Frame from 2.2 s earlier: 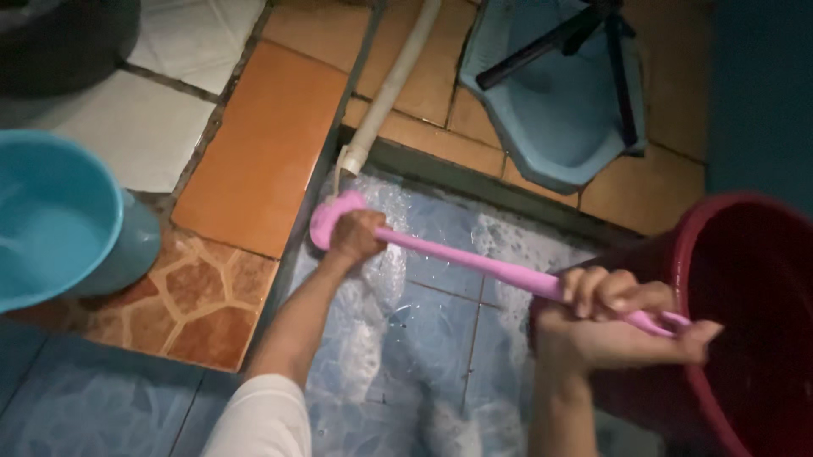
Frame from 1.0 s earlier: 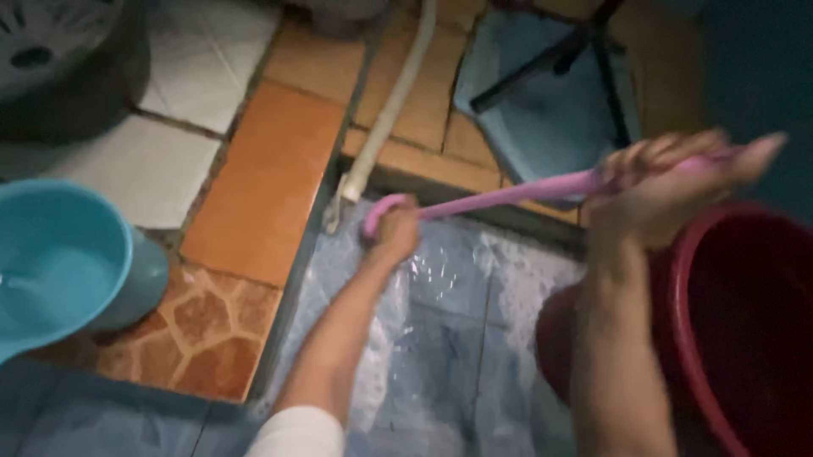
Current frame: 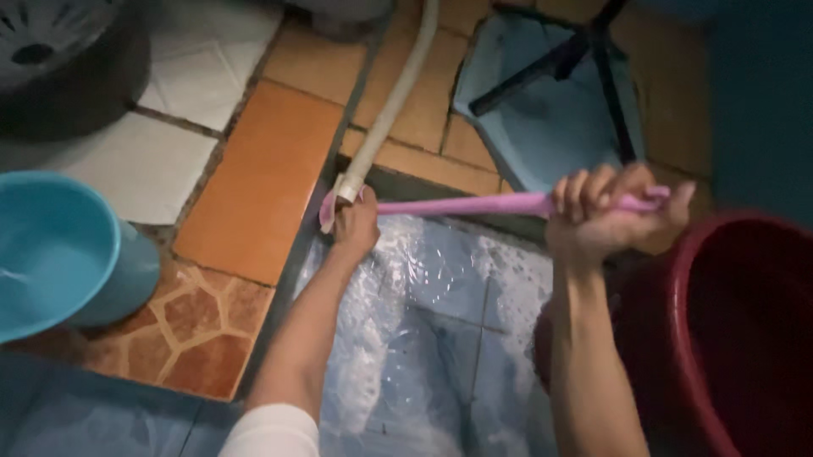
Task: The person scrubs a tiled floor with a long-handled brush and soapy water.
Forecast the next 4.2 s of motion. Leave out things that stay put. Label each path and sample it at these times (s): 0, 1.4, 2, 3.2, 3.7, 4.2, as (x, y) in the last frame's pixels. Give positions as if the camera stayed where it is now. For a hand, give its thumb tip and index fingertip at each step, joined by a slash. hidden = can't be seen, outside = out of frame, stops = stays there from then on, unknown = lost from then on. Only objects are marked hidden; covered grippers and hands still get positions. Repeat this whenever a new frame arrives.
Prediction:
pink long-handled scrub brush: (483, 204) (511, 239) (589, 276) (529, 263) (500, 290) (556, 357)
left hand: (367, 220)/(366, 193) (398, 233)/(405, 214) (470, 256)/(482, 239) (416, 254)/(425, 232) (412, 268)/(422, 247) (470, 294)/(482, 280)
right hand: (696, 197)/(610, 216) (740, 272)/(649, 265) outside/(747, 332) (774, 315)/(657, 313) (718, 368)/(627, 353) outside

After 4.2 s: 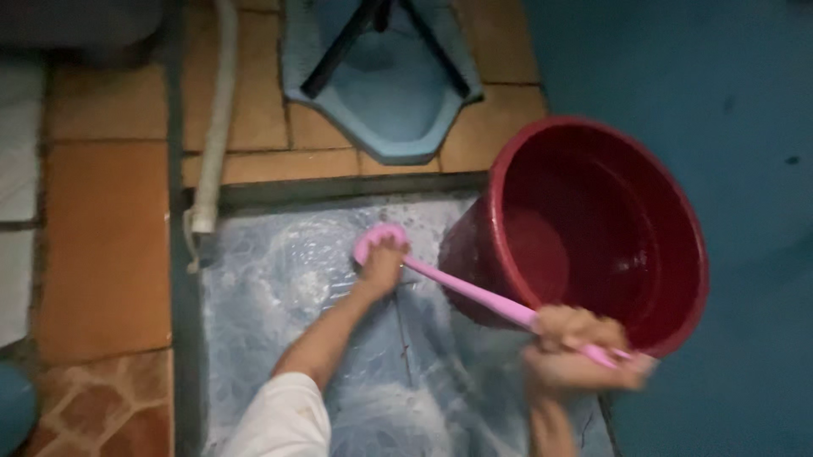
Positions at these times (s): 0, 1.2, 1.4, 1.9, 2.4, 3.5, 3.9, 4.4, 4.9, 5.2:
pink long-handled scrub brush: (476, 293) (394, 250) (466, 264) (396, 263) (366, 247) (409, 279) (476, 288) (404, 304) (400, 322) (506, 332)
left hand: (400, 261)/(407, 244) (333, 237)/(339, 225) (399, 237)/(408, 226) (321, 244)/(328, 228) (319, 251)/(326, 235) (330, 268)/(337, 254) (387, 274)/(390, 261) (333, 293)/(336, 278) (334, 317)/(332, 292) (408, 316)/(409, 297)
right hand: (656, 374)/(576, 349) (555, 279)/(490, 283) (624, 326)/(549, 318) (562, 315)/(489, 314) (530, 238)/(474, 252) (584, 299)/(513, 311) (666, 331)/(572, 337) (585, 339)/(504, 354) (599, 341)/(521, 365) (730, 407)/(624, 411)

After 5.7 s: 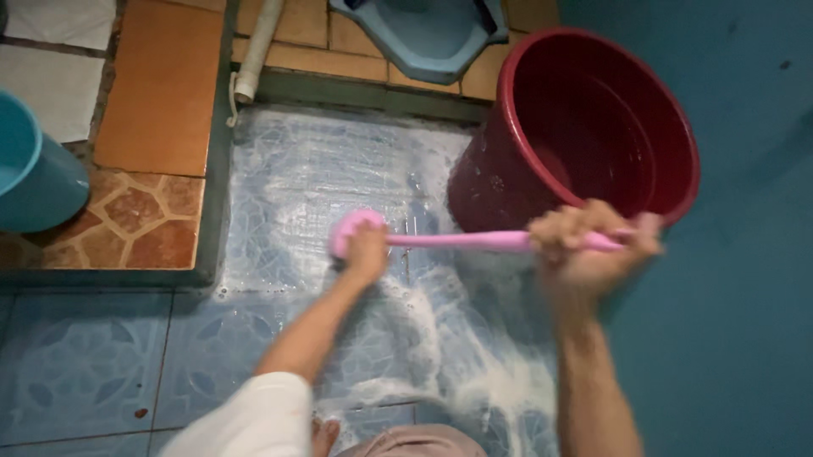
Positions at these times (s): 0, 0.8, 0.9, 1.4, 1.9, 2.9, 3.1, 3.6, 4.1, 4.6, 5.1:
pink long-handled scrub brush: (470, 241) (525, 259) (490, 263) (538, 283) (533, 261) (474, 226) (484, 238) (459, 216) (442, 212) (449, 230) (458, 251)
left hand: (383, 253)/(384, 233) (423, 281)/(426, 265) (393, 278)/(397, 259) (425, 287)/(429, 270) (424, 266)/(429, 257) (388, 238)/(393, 218) (386, 246)/(395, 233) (374, 223)/(381, 208) (355, 228)/(362, 211) (346, 259)/(351, 246) (347, 281)/(352, 265)
right hand: (669, 226)/(582, 254) (742, 241)/(646, 272) (705, 242)/(611, 268) (745, 288)/(649, 308) (744, 237)/(659, 265) (658, 227)/(578, 248) (678, 217)/(599, 245) (632, 216)/(552, 236) (614, 199)/(534, 221) (632, 195)/(552, 232) (662, 203)/(589, 245)

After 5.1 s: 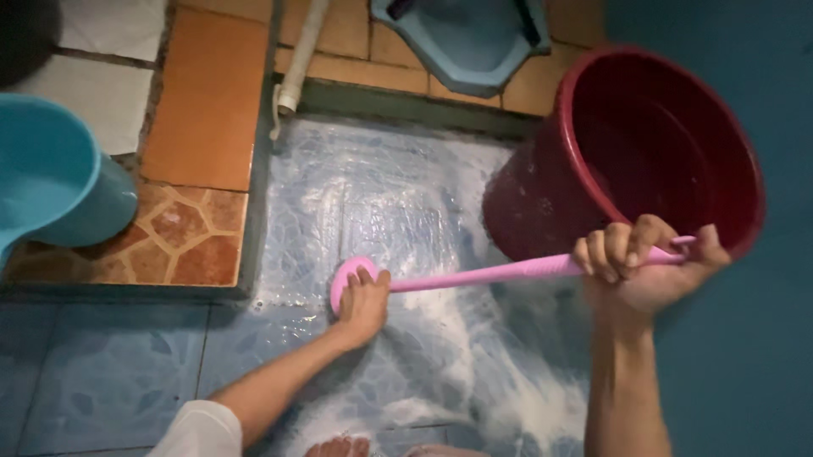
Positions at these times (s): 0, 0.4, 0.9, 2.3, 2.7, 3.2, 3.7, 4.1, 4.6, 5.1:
pink long-handled scrub brush: (495, 273) (596, 288) (544, 259) (528, 219) (437, 166) (471, 172) (431, 182) (426, 171) (506, 183) (599, 264)
left hand: (378, 293)/(383, 277) (463, 294)/(470, 278) (423, 257)/(430, 242) (436, 210)/(442, 194) (355, 162)/(363, 137) (358, 189)/(364, 173) (325, 227)/(324, 213) (324, 178)/(328, 163) (419, 168)/(427, 157) (467, 257)/(479, 243)
right hand: (724, 241)/(641, 280) outside/(746, 305) (765, 265)/(664, 284) (704, 261)/(623, 257) (594, 185)/(533, 193) (650, 143)/(571, 174) (609, 115)/(548, 163) (591, 161)/(530, 183) (663, 214)/(594, 217) outside/(732, 290)

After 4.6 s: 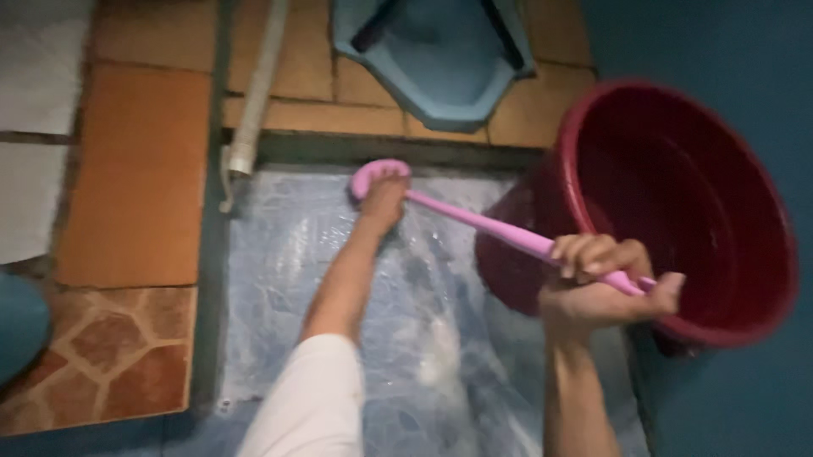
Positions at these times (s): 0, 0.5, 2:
pink long-handled scrub brush: (489, 226) (605, 314) (557, 327)
left hand: (396, 205)/(403, 191) (457, 300)/(468, 283) (414, 310)/(421, 296)
right hand: (681, 285)/(594, 285) outside/(774, 366) outside/(736, 405)

